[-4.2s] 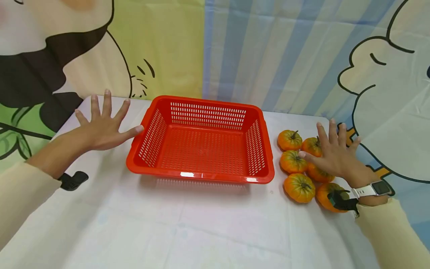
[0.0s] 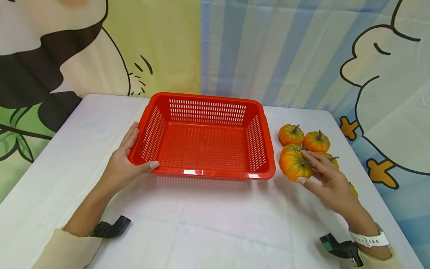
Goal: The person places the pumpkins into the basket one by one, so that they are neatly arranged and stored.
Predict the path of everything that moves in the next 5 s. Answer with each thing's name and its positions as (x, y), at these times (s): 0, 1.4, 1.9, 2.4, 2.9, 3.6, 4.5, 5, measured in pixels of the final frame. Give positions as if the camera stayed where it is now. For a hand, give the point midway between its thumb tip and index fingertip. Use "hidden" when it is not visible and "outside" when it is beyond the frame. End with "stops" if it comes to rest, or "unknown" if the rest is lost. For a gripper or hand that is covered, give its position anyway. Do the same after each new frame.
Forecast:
small orange pumpkin: (295, 166) (267, 126) (248, 107) (226, 97) (205, 97) (188, 113) (181, 129) (178, 129)
right hand: (298, 167) (269, 125) (250, 106) (228, 94) (205, 93) (185, 110) (176, 127) (176, 126)

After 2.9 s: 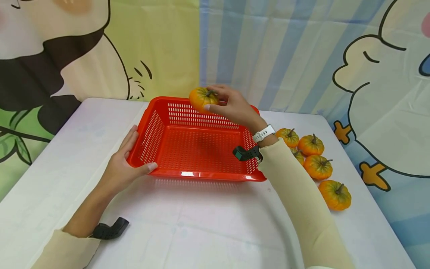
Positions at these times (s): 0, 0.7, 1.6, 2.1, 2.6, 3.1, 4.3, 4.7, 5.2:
small orange pumpkin: (204, 100) (186, 116) (179, 132) (176, 131) stops
right hand: (203, 96) (183, 113) (175, 130) (174, 129) (172, 129) (176, 124) (185, 115) (199, 118) (228, 124)

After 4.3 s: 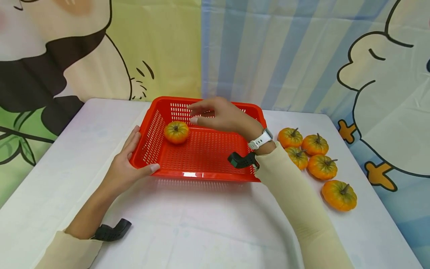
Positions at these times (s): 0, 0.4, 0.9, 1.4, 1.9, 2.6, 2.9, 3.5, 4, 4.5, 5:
right hand: (187, 115) (201, 118) (230, 124) (262, 128) (285, 140) (317, 148) (314, 149) (302, 148) (294, 153) (293, 154) (290, 157)

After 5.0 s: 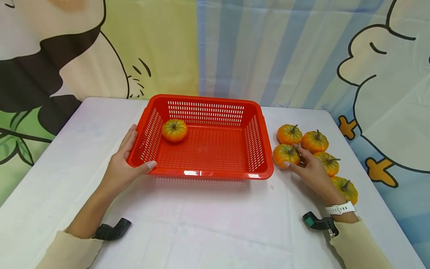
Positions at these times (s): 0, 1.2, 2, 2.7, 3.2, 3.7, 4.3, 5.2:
small orange pumpkin: (286, 156) (291, 144) (286, 134) (277, 121) (264, 113) (249, 107) (240, 108) (213, 109)
right hand: (289, 154) (298, 143) (291, 132) (283, 119) (270, 111) (254, 105) (243, 104) (214, 105)

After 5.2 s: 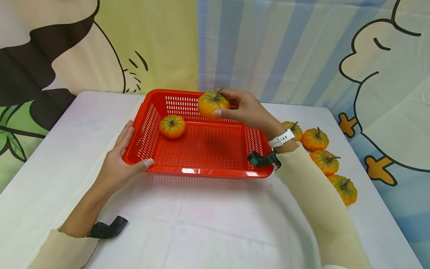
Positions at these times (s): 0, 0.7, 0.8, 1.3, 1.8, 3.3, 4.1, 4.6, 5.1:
small orange pumpkin: (213, 105) (200, 117) (200, 118) (200, 119) (197, 121) (198, 127) stops
right hand: (213, 102) (196, 114) (196, 114) (197, 116) (195, 118) (197, 124) (200, 112) (213, 100) (235, 95)

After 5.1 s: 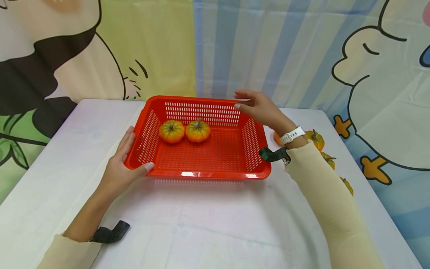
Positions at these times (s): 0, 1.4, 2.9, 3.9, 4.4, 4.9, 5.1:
small orange pumpkin: (280, 137) (280, 137) (285, 136) (284, 135) (284, 133) (284, 128) (284, 125)
right hand: (232, 99) (291, 106) (286, 126) (286, 126) (288, 124) (288, 120) (288, 117)

